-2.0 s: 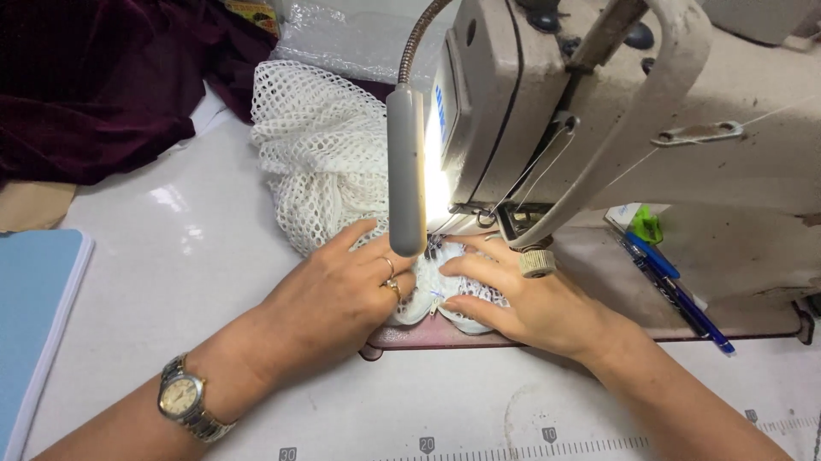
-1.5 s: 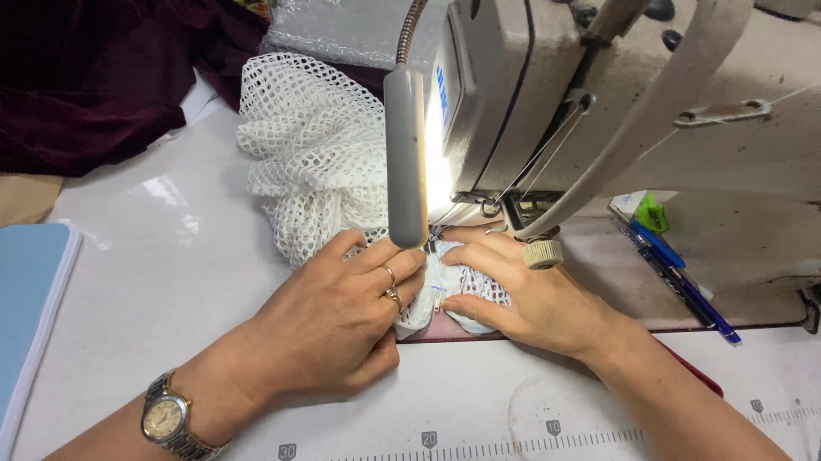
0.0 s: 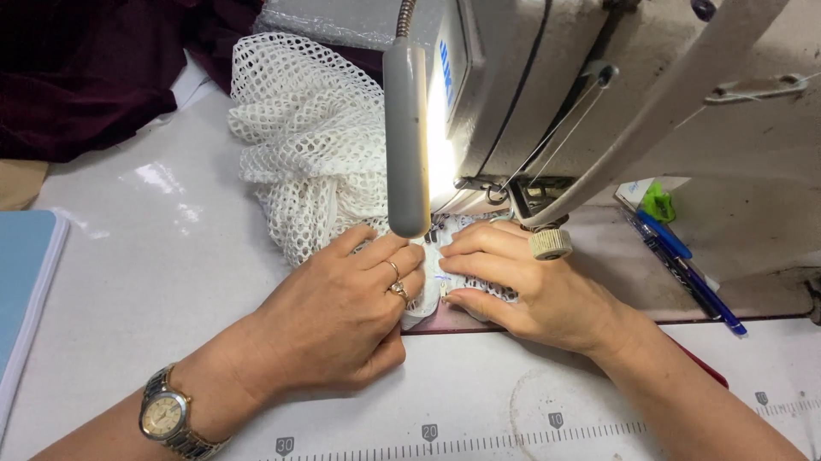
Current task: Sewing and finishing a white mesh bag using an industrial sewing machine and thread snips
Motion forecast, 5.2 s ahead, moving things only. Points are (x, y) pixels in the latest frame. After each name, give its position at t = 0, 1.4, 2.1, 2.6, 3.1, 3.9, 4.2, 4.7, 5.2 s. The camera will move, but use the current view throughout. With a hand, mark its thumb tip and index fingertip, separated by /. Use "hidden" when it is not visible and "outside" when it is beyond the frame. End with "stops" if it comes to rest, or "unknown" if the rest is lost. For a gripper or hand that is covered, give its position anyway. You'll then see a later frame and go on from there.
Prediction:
white mesh bag: (331, 177) (323, 203) (312, 209) (311, 207) (307, 206) (310, 202) stops
left hand: (405, 337)/(412, 287) (426, 362)/(396, 386) (415, 314)/(380, 314) (419, 329)/(395, 304) (416, 327)/(428, 272) (408, 312)/(424, 276) (411, 302)/(427, 265) stops
right hand: (450, 297)/(441, 267) (451, 328)/(439, 299) (450, 328)/(437, 299) (450, 327)/(440, 300) (457, 325)/(444, 299) (812, 301)/outside (809, 312)/outside (794, 323)/(778, 290) outside

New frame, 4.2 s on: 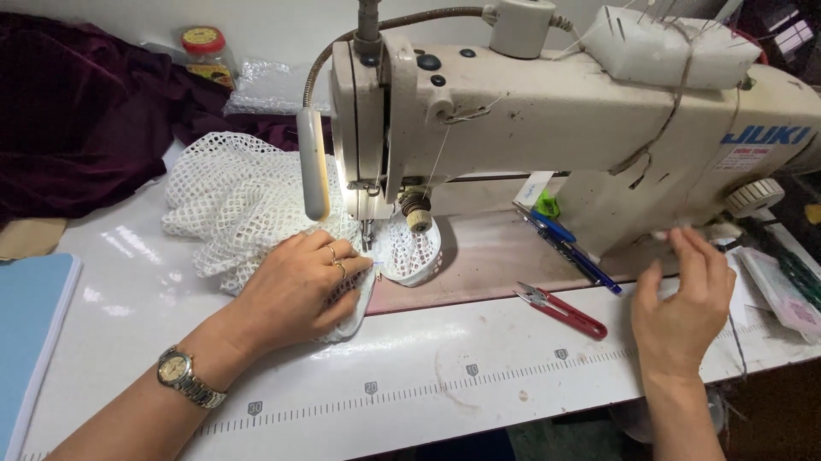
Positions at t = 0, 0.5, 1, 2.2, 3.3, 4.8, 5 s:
white mesh bag: (272, 218) (270, 217) (273, 220) (269, 214) (237, 219) (254, 220) (251, 217)
red thread snips: (563, 311) (563, 311) (563, 311) (563, 311) (401, 267) outside outside
left hand: (358, 293)/(369, 265) (359, 294)/(369, 271) (357, 293)/(369, 269) (369, 292)/(369, 264) (356, 277)/(316, 242) (345, 277)/(330, 278) (342, 272)/(329, 270)
right hand: (655, 265)/(669, 233) (657, 278)/(642, 255) (754, 213)/(762, 188) unknown

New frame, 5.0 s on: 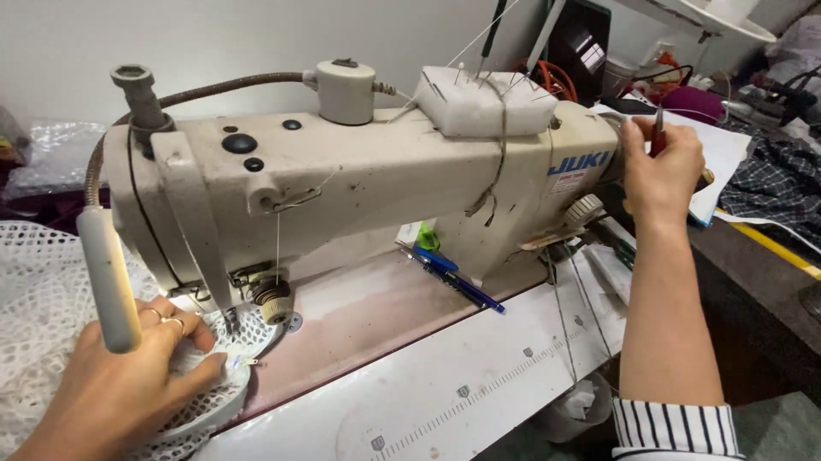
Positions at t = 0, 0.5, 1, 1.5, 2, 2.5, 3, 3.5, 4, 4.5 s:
white mesh bag: (64, 327) (17, 357) (12, 348) outside outside outside outside outside outside outside
red thread snips: (657, 134) (553, 191) (434, 256) (294, 331) (277, 332) (267, 394) (263, 420) (261, 424) (247, 387) (216, 380)
left hand: (213, 359)/(196, 361) (225, 353)/(208, 342) (210, 330)/(183, 325) (163, 371)/(151, 360) (181, 344)/(170, 324) (92, 444)/(128, 415) (181, 411)/(161, 380) (219, 387)/(204, 379) (186, 363)/(178, 379) (188, 364)/(180, 378)
right hand: (630, 121)/(632, 121) (622, 128)/(615, 138) unknown

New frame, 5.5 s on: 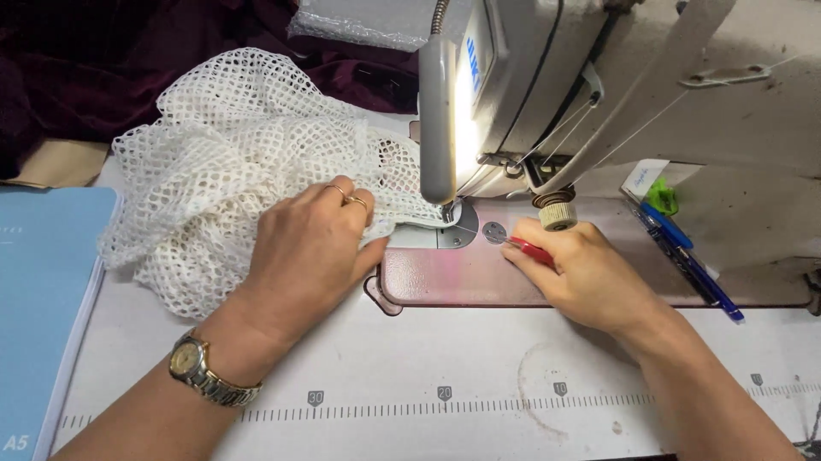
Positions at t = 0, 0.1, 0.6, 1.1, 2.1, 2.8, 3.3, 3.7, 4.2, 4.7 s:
white mesh bag: (257, 173) (253, 176) (258, 177) (258, 174) (252, 178) (251, 183) (251, 185) (266, 251) (316, 352) outside
red thread snips: (529, 250) (560, 250) (539, 265) (572, 268) (409, 275) (409, 265) (602, 291) stops
left hand: (391, 247)/(367, 218) (385, 238)/(371, 218) (403, 222)/(404, 237) (389, 207)/(397, 202) (328, 193)/(362, 176) (324, 201)/(361, 186) (340, 228)/(352, 186) (419, 378)/(456, 339) (377, 447)/(369, 363) unknown
right hand: (509, 253)/(526, 265) (532, 254)/(549, 274) (506, 265)/(492, 257) (542, 258)/(526, 247) (403, 231)/(370, 255) (409, 240)/(392, 267) (500, 277)/(486, 253) (453, 292)/(426, 312) (523, 362)/(464, 297) outside

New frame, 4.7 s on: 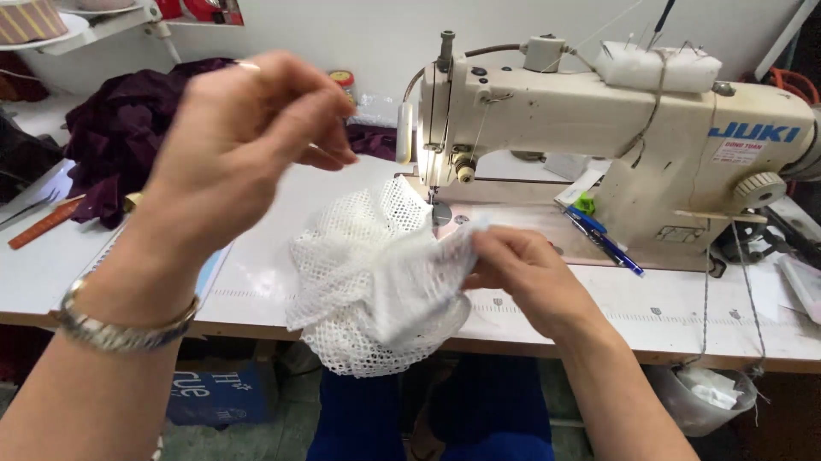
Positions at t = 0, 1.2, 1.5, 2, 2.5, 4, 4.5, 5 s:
white mesh bag: (382, 275) (383, 283) (397, 279) (369, 289) (357, 274) (362, 218) (391, 243) (402, 259)
left hand: (341, 117)/(351, 125) (413, 222)/(423, 218) (440, 224)/(435, 228) (344, 226)/(351, 192) (399, 332)/(431, 315) (281, 74)/(302, 59) (265, 104)/(289, 93) (270, 153)/(271, 151)
right hand: (468, 237)/(444, 250) (454, 254)/(450, 263) (470, 253)/(467, 267) (456, 244)/(450, 227) (457, 230)/(458, 219) (491, 294)/(482, 275) (557, 305)/(549, 293) (576, 265)/(553, 277)

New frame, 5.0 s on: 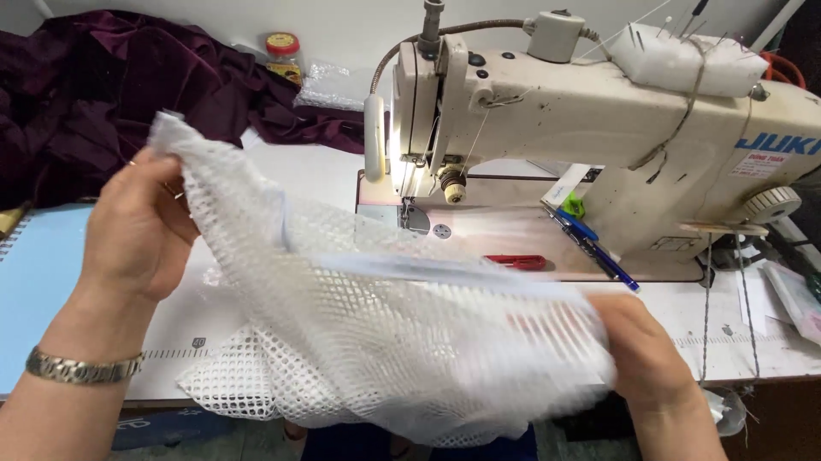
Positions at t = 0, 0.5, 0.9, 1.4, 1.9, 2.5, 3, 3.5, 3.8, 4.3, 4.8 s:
white mesh bag: (378, 307) (353, 269) (369, 313) (364, 307) (358, 297) (362, 290) (358, 288) (352, 291) stops
red thread snips: (513, 262) (513, 262) (513, 262) (513, 262) (513, 262) (513, 262) (510, 260) (506, 258) (499, 272) (490, 273) (508, 259)
left hand: (183, 164)/(184, 163) (108, 96)/(142, 91) (186, 227)/(208, 207) (204, 224)/(195, 207) (489, 335)/(488, 284) (480, 293)/(477, 247) (469, 278)/(470, 249) (459, 262)/(460, 262) (447, 250)/(450, 260) stops
right hand: (588, 307)/(558, 316) (550, 288)/(573, 275) (532, 300)/(514, 275) (520, 331)/(524, 322) (508, 272)/(504, 282) (545, 251)/(545, 230) (522, 268)/(505, 252) (517, 267)/(495, 249) (486, 278)/(486, 263) (470, 279)/(486, 271) (488, 263)/(495, 266)

